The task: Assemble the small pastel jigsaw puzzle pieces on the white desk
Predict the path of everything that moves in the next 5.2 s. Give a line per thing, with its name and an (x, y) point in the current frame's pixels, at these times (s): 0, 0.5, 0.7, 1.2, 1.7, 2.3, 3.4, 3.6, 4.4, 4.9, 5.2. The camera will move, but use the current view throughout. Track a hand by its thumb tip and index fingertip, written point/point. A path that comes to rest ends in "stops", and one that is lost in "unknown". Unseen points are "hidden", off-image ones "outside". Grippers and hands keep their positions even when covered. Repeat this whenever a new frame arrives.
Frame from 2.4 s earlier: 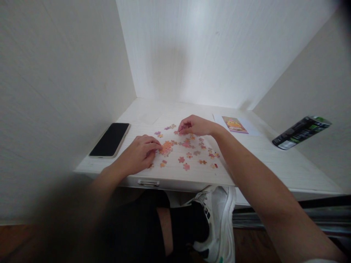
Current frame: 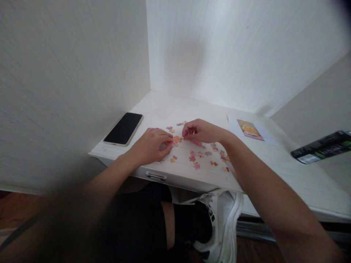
peach puzzle piece: hidden hidden hidden hidden hidden hidden hidden hidden hidden (227, 150) (174, 126)
left hand: (172, 147)/(175, 144) (172, 147)/(175, 143) (172, 147)/(174, 144) (172, 147)/(175, 143) (168, 140)/(172, 133) (152, 132)/(155, 129) (184, 159)/(186, 157) (198, 171)/(203, 171) (232, 169)/(231, 169) (220, 156)/(229, 155) (175, 123)/(172, 117)
right hand: (188, 138)/(185, 139) (184, 142)/(182, 144) (183, 143)/(180, 144) (184, 143)/(181, 143) (190, 134)/(187, 135) (195, 125)/(194, 125) (202, 117)/(201, 119) (205, 114)/(204, 116) stops

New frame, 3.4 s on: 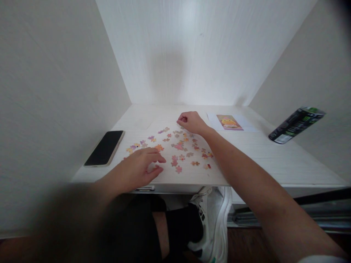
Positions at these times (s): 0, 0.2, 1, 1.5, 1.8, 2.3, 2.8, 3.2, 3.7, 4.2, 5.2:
peach puzzle piece: hidden hidden hidden (197, 150) (146, 138) (144, 139) (148, 137) (148, 139) (144, 154) (144, 153) (147, 154)
left hand: (161, 168)/(165, 165) (175, 176)/(181, 175) (210, 166)/(211, 166) (192, 157)/(201, 154) (146, 135)/(144, 130) (143, 137)/(141, 132) (148, 138)/(147, 137) (147, 140)/(146, 138) (142, 156)/(144, 158) (142, 157)/(142, 159) (146, 157)/(145, 160)
right hand: (179, 122)/(179, 123) (181, 119)/(181, 120) (184, 117)/(183, 119) (183, 116)/(183, 119) (183, 118)/(182, 120) (165, 129)/(167, 129) (149, 139)/(150, 138) (149, 142)/(152, 143) (155, 155)/(152, 154) stops

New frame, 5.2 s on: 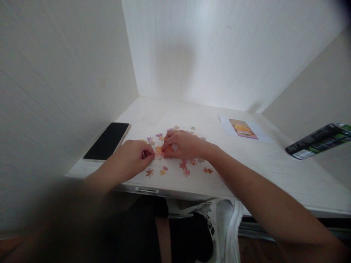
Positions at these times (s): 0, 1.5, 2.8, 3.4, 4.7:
pink and red puzzle piece: hidden hidden hidden (193, 159) (151, 154)
left hand: (154, 157)/(153, 160) (147, 148)/(151, 150) (196, 183)/(192, 170) (192, 160)/(195, 158) (149, 150)/(155, 148)
right hand: (166, 155)/(163, 153) (175, 128)/(175, 130) (178, 125)/(177, 128) (177, 126)/(177, 128) (166, 156)/(163, 151)

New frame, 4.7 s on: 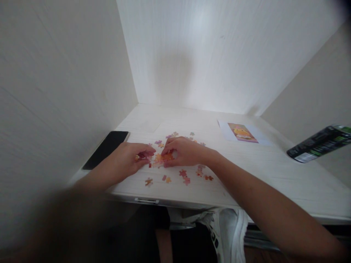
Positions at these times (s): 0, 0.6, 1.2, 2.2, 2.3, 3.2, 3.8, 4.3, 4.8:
left hand: (149, 159)/(155, 156) (152, 165)/(155, 164) (154, 166)/(159, 150) (151, 166)/(156, 153) (151, 166)/(156, 153) (138, 156)/(142, 150) (124, 157)/(131, 152) (131, 157)/(135, 151) (134, 156)/(135, 152)
right hand: (166, 164)/(163, 159) (168, 162)/(165, 157) (168, 161)/(165, 157) (167, 163)/(165, 159) (167, 163)/(165, 158) (170, 141)/(172, 138) (179, 131)/(181, 130) (186, 125)/(185, 123) (192, 121)/(190, 121)

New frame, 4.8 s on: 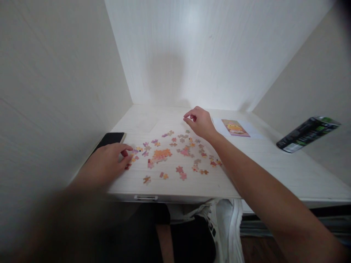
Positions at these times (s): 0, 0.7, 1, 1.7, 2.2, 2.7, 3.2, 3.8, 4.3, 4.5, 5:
orange and pink puzzle piece: (196, 168) (196, 168) (196, 168) (195, 168) (181, 157) (156, 153) (156, 152) (158, 152) (158, 152) (159, 154) (167, 156)
left hand: (131, 156)/(132, 152) (134, 156)/(133, 159) (134, 155)/(135, 153) (140, 155)/(140, 152) (141, 155)/(142, 152) (153, 160)/(154, 153) (152, 158)/(155, 153) (151, 164)/(154, 162) (155, 160)/(156, 157) (157, 158)/(158, 153) (162, 166)/(167, 159)
right hand: (186, 119)/(185, 119) (200, 146)/(203, 144) (202, 156)/(205, 148) (199, 169)/(196, 167) (193, 166)/(191, 168) (160, 154)/(159, 153) (162, 159)/(160, 152) (162, 153)/(161, 151) (160, 155)/(159, 152) (162, 156)/(163, 153) (173, 155)/(171, 156)

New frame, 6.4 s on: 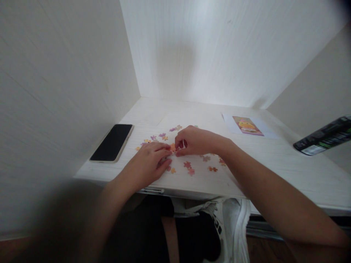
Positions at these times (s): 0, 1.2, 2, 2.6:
left hand: (170, 161)/(174, 155) (168, 156)/(172, 151) (147, 139)/(145, 136) (153, 145)/(154, 142)
right hand: (179, 153)/(178, 152) (180, 142)/(175, 142) (180, 136)/(184, 136) (186, 137)/(183, 137)

